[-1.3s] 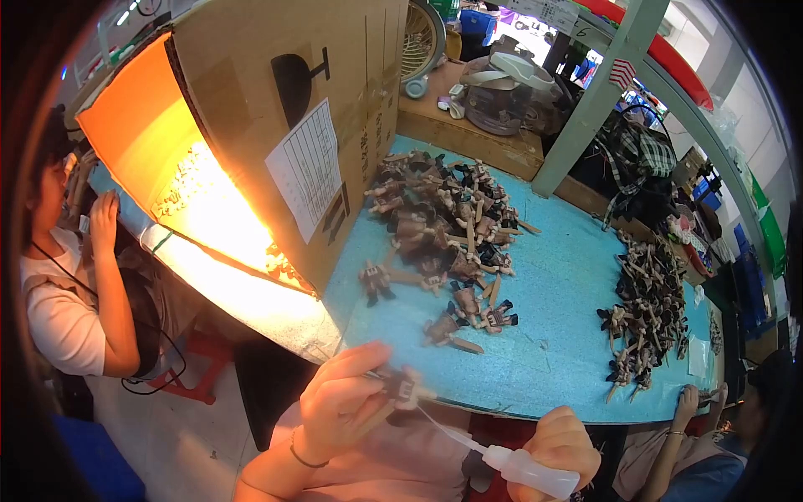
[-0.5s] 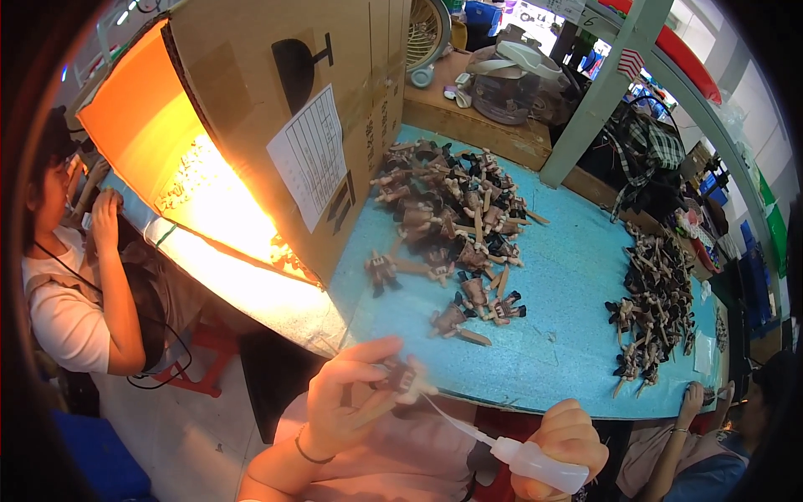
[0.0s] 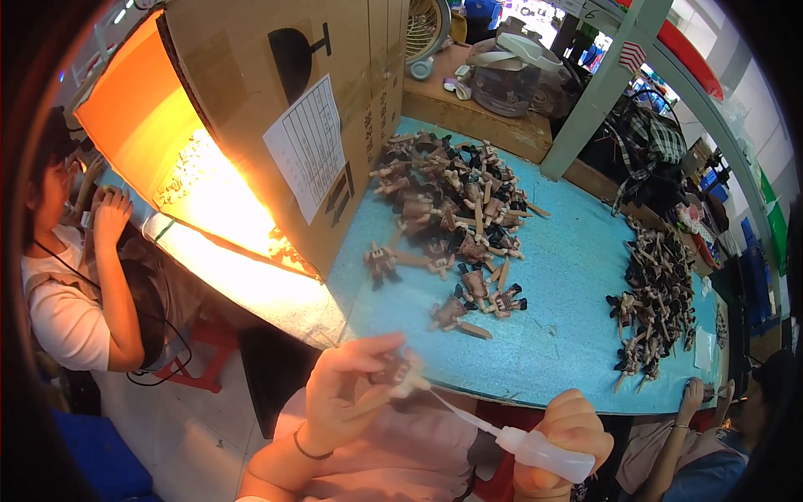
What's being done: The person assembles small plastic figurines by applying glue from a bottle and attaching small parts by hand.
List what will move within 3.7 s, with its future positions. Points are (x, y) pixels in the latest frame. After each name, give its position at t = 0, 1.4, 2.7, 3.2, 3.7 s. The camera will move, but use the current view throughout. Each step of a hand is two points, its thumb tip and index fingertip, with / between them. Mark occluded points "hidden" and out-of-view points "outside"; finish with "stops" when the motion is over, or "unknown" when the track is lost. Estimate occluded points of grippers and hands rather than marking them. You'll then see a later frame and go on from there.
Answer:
translucent glue bottle with long nozzle: (547, 456) (583, 399) hidden hidden hidden
brown plastic figurine with sword: (398, 374) (395, 370) (203, 361) (217, 355) (222, 356)
left hand: (401, 392)/(374, 365) (398, 391)/(378, 364) (207, 363)/(204, 346) (216, 361)/(216, 345) (224, 361)/(224, 344)
right hand: (524, 493)/(558, 435) (538, 452)/(588, 393) (280, 157)/(287, 153) (282, 158)/(291, 148) (281, 172)/(289, 171)

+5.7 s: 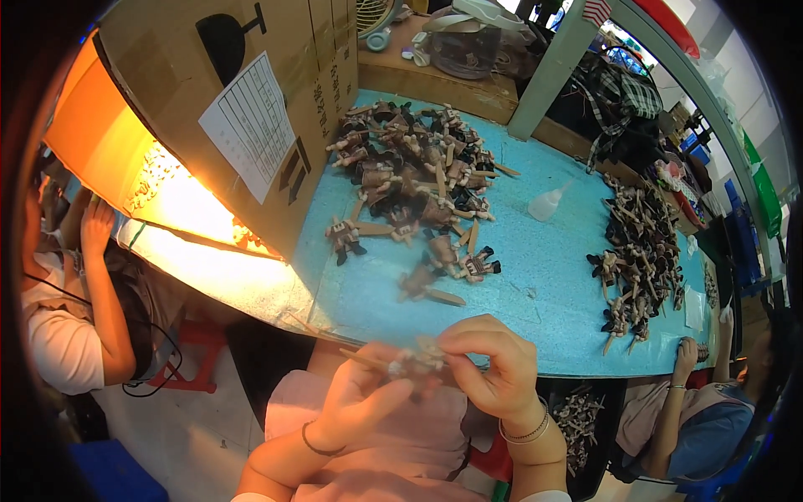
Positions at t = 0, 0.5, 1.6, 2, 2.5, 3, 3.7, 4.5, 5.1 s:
brown plastic figurine with sword: (412, 364) (410, 377) (406, 354) (403, 346) (406, 341) (415, 338) (452, 341) (430, 349) (418, 369)
small beige plastic part: (430, 349) (420, 366) hidden hidden hidden hidden hidden hidden hidden
left hand: (402, 387)/(409, 356) (398, 397)/(401, 372) (399, 371)/(394, 353) (403, 363)/(394, 347) (406, 358)/(397, 341) (415, 360)/(406, 336) (414, 333)/(422, 313) (430, 390)/(403, 329) (418, 424)/(384, 337)
right hand: (446, 353)/(445, 338) (442, 379)/(438, 366) (432, 357)/(432, 344) (429, 354)/(428, 341) (434, 352)/(427, 338) (414, 361)/(432, 323) (441, 393)/(444, 312) (417, 394)/(424, 323) (420, 406)/(422, 345)

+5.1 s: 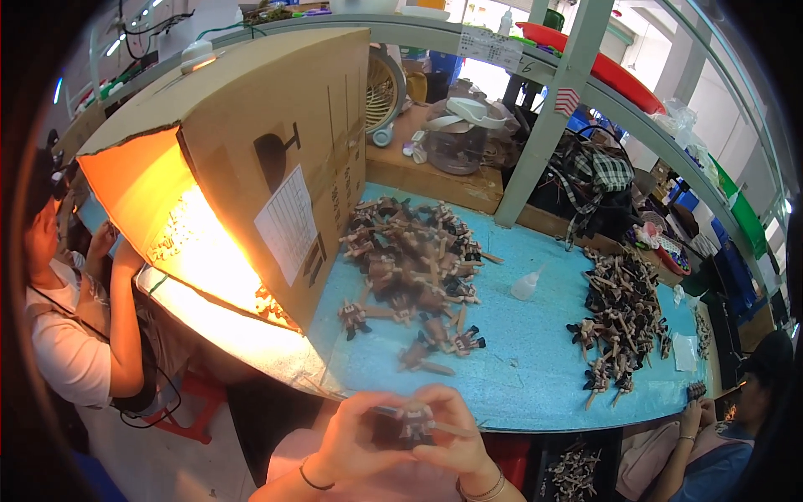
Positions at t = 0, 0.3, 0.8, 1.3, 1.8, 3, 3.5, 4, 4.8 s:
translucent glue bottle with long nozzle: (524, 286) (524, 286) (524, 286) (524, 286) (533, 284) (499, 449) (488, 444) (486, 449) (499, 456)
brown plastic figurine with sword: (415, 423) (420, 421) (411, 421) (526, 366) (569, 335) stops
brown plastic figurine with sword: (354, 318) (354, 318) (354, 318) (354, 318) (355, 316) (384, 389) stops
left hand: (416, 464)/(388, 393) (412, 472)/(395, 392) (394, 466)/(383, 385) (413, 405)/(403, 363) (360, 330)/(345, 311) (374, 395)/(360, 386) (375, 397)/(361, 391) (378, 398)/(359, 391) (371, 401)/(360, 387)
right hand: (417, 449)/(419, 402) (412, 453)/(427, 397) (413, 461)/(427, 400) (548, 366)/(546, 365) (523, 289)/(537, 276) (496, 486)/(530, 435) (480, 483)/(517, 431) (473, 490)/(508, 439) (495, 494)/(527, 442)

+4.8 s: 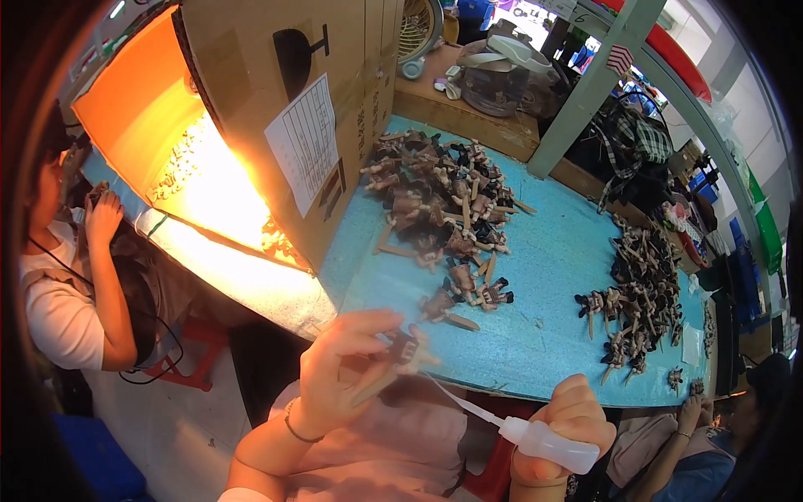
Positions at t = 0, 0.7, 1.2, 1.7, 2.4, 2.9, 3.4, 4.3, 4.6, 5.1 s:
translucent glue bottle with long nozzle: (551, 446) (552, 434) (555, 435) (547, 435) (555, 241) hidden hidden hidden (535, 236) (535, 236)
brown plastic figurine with sword: (405, 349) (401, 355) (402, 358) (400, 359) (324, 356) (188, 343) (163, 354) (347, 362) (373, 376) (373, 385)
left hand: (388, 360)/(378, 345) (400, 375)/(372, 349) (394, 371)/(381, 348) (393, 372)/(381, 350) (347, 373)/(327, 351) (221, 354)/(208, 347) (197, 368)/(181, 355) (358, 384)/(353, 355) (370, 394)/(371, 367) (366, 401)/(372, 379)
right hand: (527, 482)/(560, 422) (532, 475)/(559, 414) (534, 485)/(560, 418) (521, 470)/(559, 409) (547, 241)/(555, 235) (281, 320)/(274, 306) (278, 170)/(286, 173) (407, 330)/(414, 303) (412, 358)/(411, 341) (410, 373)/(412, 359)

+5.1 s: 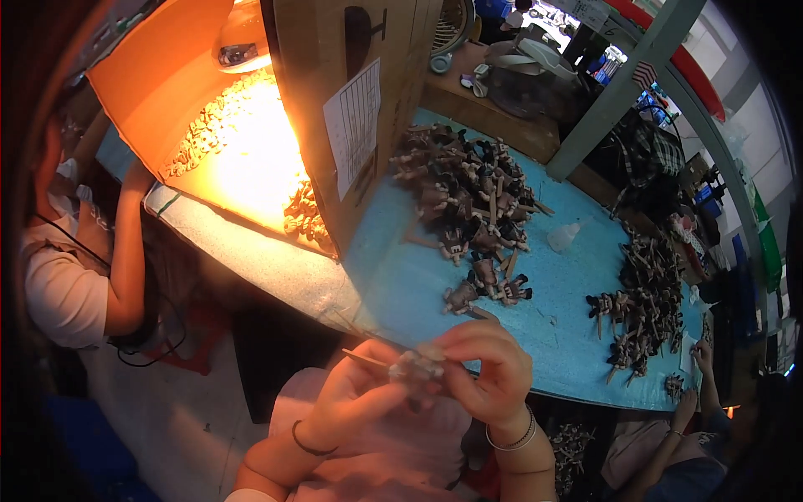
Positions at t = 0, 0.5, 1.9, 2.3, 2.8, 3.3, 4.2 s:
brown plastic figurine with sword: (415, 373) (411, 376) (416, 360) (419, 383) (421, 386) (416, 382) (410, 357)
small beige plastic part: (429, 356) (425, 361) (422, 349) (431, 374) (433, 379) (427, 373) hidden
left hand: (396, 390)/(402, 367) (391, 397)/(394, 371) (404, 383)/(388, 363) (409, 401)/(406, 379) (409, 405)/(408, 380) (406, 399)/(401, 378) (402, 377)/(383, 359)
right hand: (440, 362)/(447, 348) (442, 368)/(443, 358) (443, 354)/(450, 341) (445, 365)/(440, 363) (444, 377)/(440, 369) (437, 378)/(432, 366) (438, 363)/(446, 352)

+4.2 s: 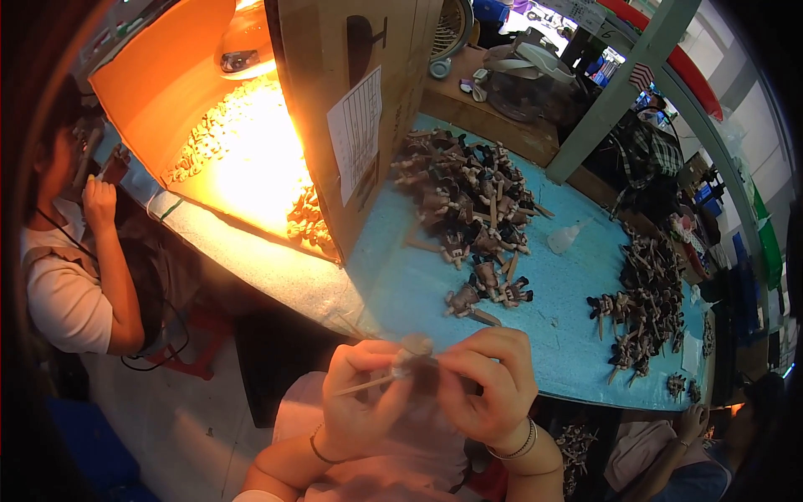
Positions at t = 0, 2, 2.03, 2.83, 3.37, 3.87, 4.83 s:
brown plastic figurine with sword: (413, 359) (413, 358) (413, 358) (413, 359) (414, 344) (471, 344) (469, 359)
left hand: (405, 379)/(386, 362) (404, 378)/(397, 356) (404, 379)/(397, 357) (405, 378)/(396, 357) (409, 366)/(393, 341) (433, 380)/(428, 341) (436, 385)/(443, 332)
right hand: (440, 365)/(448, 354) (447, 357)/(449, 344) (446, 357)/(448, 345) (444, 362)/(440, 349) (428, 373)/(429, 333) (454, 390)/(478, 321) (460, 402)/(479, 342)

